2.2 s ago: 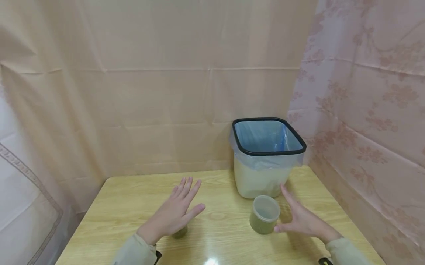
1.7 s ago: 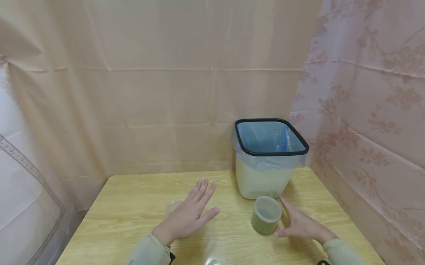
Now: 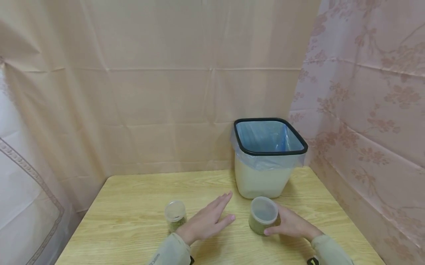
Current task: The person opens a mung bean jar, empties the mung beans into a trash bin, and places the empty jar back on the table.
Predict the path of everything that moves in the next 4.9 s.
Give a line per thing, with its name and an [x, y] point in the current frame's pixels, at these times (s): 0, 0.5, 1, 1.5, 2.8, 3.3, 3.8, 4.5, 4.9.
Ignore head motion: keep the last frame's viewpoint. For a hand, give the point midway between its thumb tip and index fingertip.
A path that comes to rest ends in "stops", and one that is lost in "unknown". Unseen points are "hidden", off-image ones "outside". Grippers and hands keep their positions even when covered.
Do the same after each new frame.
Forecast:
wide clear mung bean jar: [263, 218] [258, 218] [256, 218] [252, 221] [249, 222] [247, 222] [245, 217] [241, 215] [241, 215]
wide translucent jar lid: [264, 209] [256, 210] [251, 213] [244, 218] [235, 221] [233, 221] [230, 218] [226, 216] [225, 216]
left hand: [233, 203] [236, 206] [243, 214] [242, 220] [241, 222] [239, 222] [236, 219] [231, 216] [230, 216]
right hand: [262, 216] [259, 218] [256, 218] [252, 221] [247, 218] [245, 219] [244, 217] [240, 213] [240, 213]

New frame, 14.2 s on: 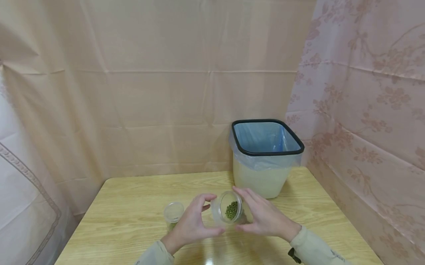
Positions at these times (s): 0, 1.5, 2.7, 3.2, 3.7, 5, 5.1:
wide translucent jar lid: [217, 213] [220, 221] [219, 232] [220, 235] stops
left hand: [221, 213] [220, 220] [220, 229] [219, 233] [217, 234] stops

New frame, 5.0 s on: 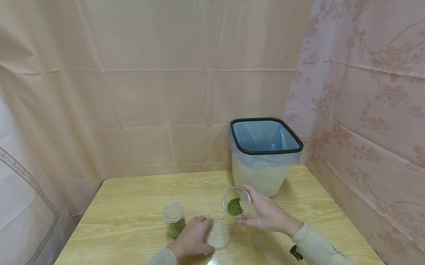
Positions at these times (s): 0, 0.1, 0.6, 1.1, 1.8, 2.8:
wide clear mung bean jar: [237, 203] [237, 203] [240, 201] [243, 193] [250, 167] [267, 130]
left hand: [215, 235] [215, 235] [217, 234] [217, 231] [218, 205] [226, 165]
right hand: [239, 204] [239, 204] [242, 201] [245, 193] [252, 169] [268, 127]

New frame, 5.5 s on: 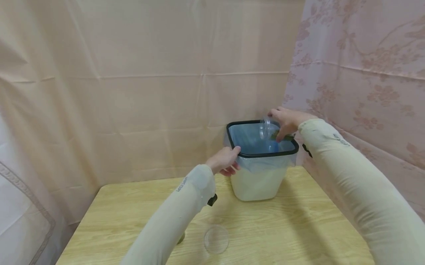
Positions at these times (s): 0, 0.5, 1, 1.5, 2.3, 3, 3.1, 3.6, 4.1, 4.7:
wide clear mung bean jar: [275, 130] [273, 132] [272, 131] [269, 133] [266, 134] stops
right hand: [272, 128] [271, 130] [270, 132] [268, 133] [267, 133] stops

